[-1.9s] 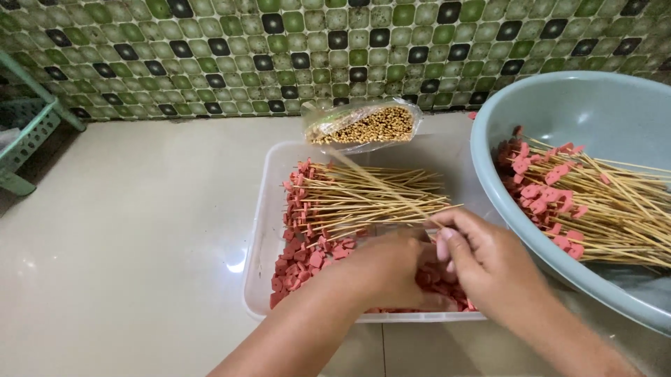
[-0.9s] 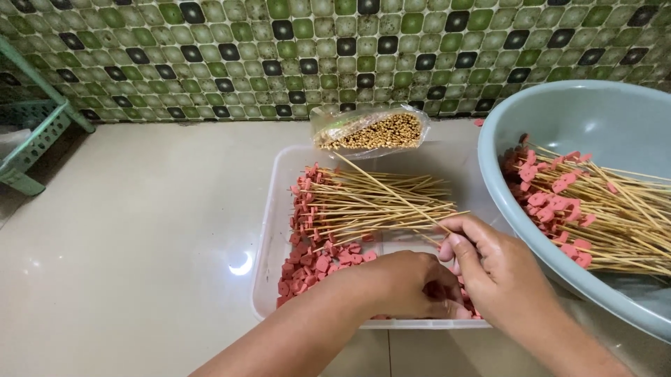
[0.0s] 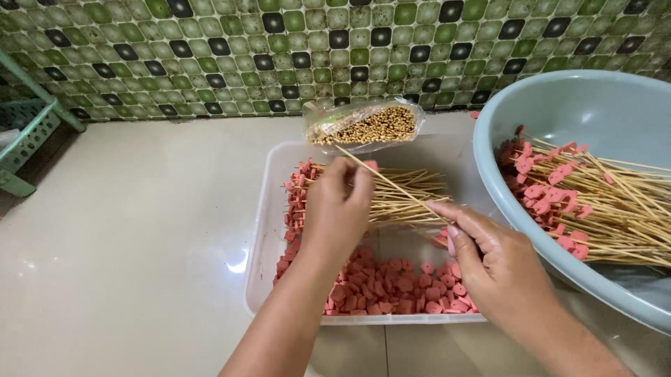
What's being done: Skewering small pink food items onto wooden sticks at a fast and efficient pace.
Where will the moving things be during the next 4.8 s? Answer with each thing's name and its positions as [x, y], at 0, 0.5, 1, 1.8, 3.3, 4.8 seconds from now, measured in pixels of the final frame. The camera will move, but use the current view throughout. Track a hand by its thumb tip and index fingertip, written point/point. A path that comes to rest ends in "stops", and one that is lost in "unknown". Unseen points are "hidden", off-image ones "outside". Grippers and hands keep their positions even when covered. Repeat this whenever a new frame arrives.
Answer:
small pink food slice: [370, 165] [346, 150] [338, 147] hidden hidden hidden
left hand: [367, 173]/[374, 175] [342, 159]/[348, 160] [335, 158]/[338, 155] [346, 167]/[340, 149] [330, 166]/[318, 177] [482, 273]/[463, 266]
right hand: [457, 238]/[432, 209] [457, 238]/[432, 209] [462, 242]/[432, 211] [466, 247]/[434, 213] [434, 247]/[429, 214] [442, 207]/[422, 197]

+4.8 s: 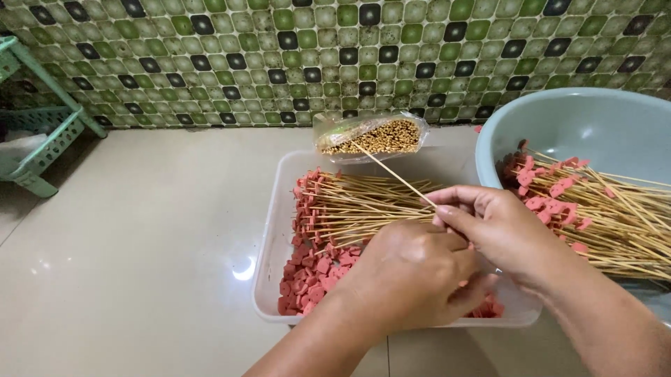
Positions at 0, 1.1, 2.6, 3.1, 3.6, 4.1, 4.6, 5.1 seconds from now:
wooden skewer: [404, 181] [408, 158] [402, 166] stops
left hand: [481, 276]/[463, 269] [460, 256]/[455, 229] [487, 291]/[479, 281] [500, 310]/[459, 319] [472, 309]/[458, 307] [435, 298]/[456, 294] [430, 316]/[449, 290] [432, 312]/[443, 291]
right hand: [444, 215]/[425, 205] [457, 212]/[440, 191] [459, 217]/[440, 197] stops

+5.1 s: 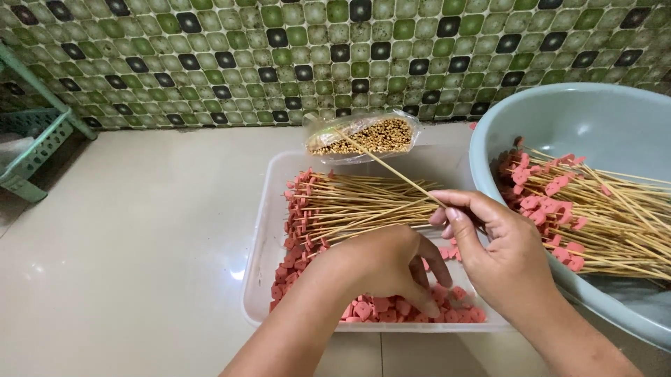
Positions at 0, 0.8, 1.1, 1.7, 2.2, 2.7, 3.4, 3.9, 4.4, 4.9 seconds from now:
wooden skewer: [393, 171] [385, 192] [385, 190] [384, 191] [388, 186] [387, 186] [379, 204] hidden hidden hidden
small pink food slice: hidden [357, 168] [338, 160] [334, 158] [338, 153] hidden hidden hidden hidden hidden
left hand: [428, 318]/[441, 294] [363, 172]/[358, 161] [331, 163]/[326, 154] [334, 170]/[327, 152] [340, 169]/[335, 148] [342, 178]/[340, 146] [359, 207]/[376, 187] [327, 200]/[355, 191] [348, 207]/[353, 199] [356, 185]/[357, 191]
right hand: [452, 218]/[435, 199] [441, 233]/[414, 203] [445, 235]/[413, 205] [447, 236]/[413, 208] [445, 232]/[416, 204] [443, 232]/[414, 202] [440, 240]/[405, 214] [421, 247]/[407, 223] stops

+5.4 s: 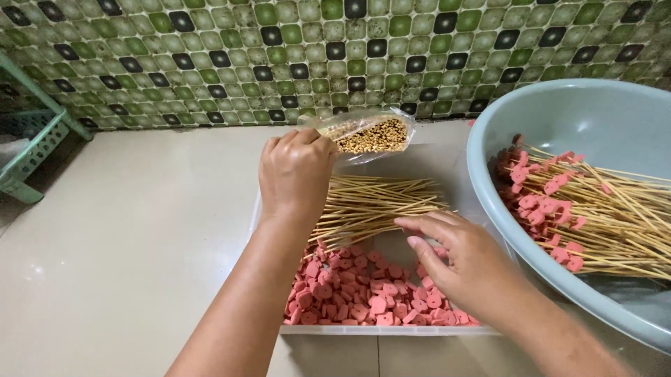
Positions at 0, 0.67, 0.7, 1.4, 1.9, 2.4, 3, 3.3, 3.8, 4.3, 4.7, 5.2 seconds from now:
left hand: [327, 149]/[327, 148] [425, 231]/[434, 239] [434, 240]/[441, 250] [375, 289]/[360, 288] [373, 311]/[360, 298] [367, 310]/[358, 293] [339, 302]/[352, 301] [341, 313]/[350, 299] [329, 299]/[342, 304] [310, 312]/[341, 304] [313, 325]/[331, 292] [311, 323]/[328, 285]
right hand: [416, 243]/[400, 225] [442, 203]/[412, 200] [443, 201]/[412, 202] [428, 232]/[407, 224] stops

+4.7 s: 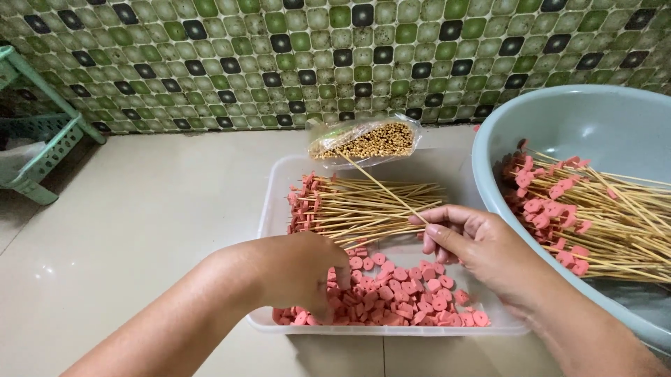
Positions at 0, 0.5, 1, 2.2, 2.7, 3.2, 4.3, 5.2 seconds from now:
wooden skewer: [388, 191] [387, 191] [387, 192] [377, 200] [375, 202] [377, 205] hidden hidden
left hand: [321, 324]/[339, 292] [319, 323]/[336, 285] [313, 296]/[325, 276] [319, 165]/[328, 175] [319, 172]/[318, 167] [323, 174]/[322, 163] [323, 202]/[325, 199] [319, 171]/[326, 156]
right hand: [434, 233]/[414, 225] [432, 234]/[415, 225] [431, 234]/[412, 225] [426, 235]/[406, 222] [425, 237]/[403, 224] [427, 236]/[406, 226] [422, 244]/[408, 236] [421, 248]/[407, 244]

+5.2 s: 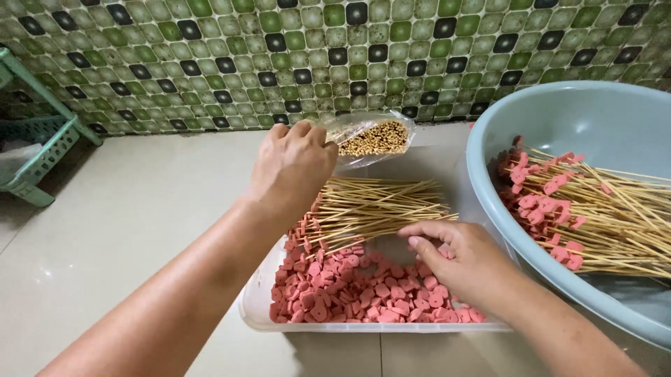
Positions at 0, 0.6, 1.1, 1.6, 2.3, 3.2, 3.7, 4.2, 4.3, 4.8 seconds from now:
wooden skewer: hidden hidden [376, 188] [368, 198] [365, 198] [371, 207] [372, 208] [366, 205] [366, 207] [364, 212]
left hand: [314, 170]/[321, 156] [319, 158]/[326, 137] [430, 225]/[437, 223] [458, 277]/[456, 270] [370, 277]/[355, 281] [407, 305]/[375, 296] [392, 296]/[374, 297] [386, 293]/[370, 291] [389, 302]/[371, 290] [397, 284]/[383, 282]
right hand: [416, 246]/[403, 243] [418, 244]/[409, 240] [424, 216]/[404, 220] [430, 257]/[400, 231] [425, 240]/[405, 232] [443, 241]/[407, 219] [444, 240]/[412, 216] [425, 233]/[412, 223] [425, 235]/[412, 226] [425, 237]/[411, 228]

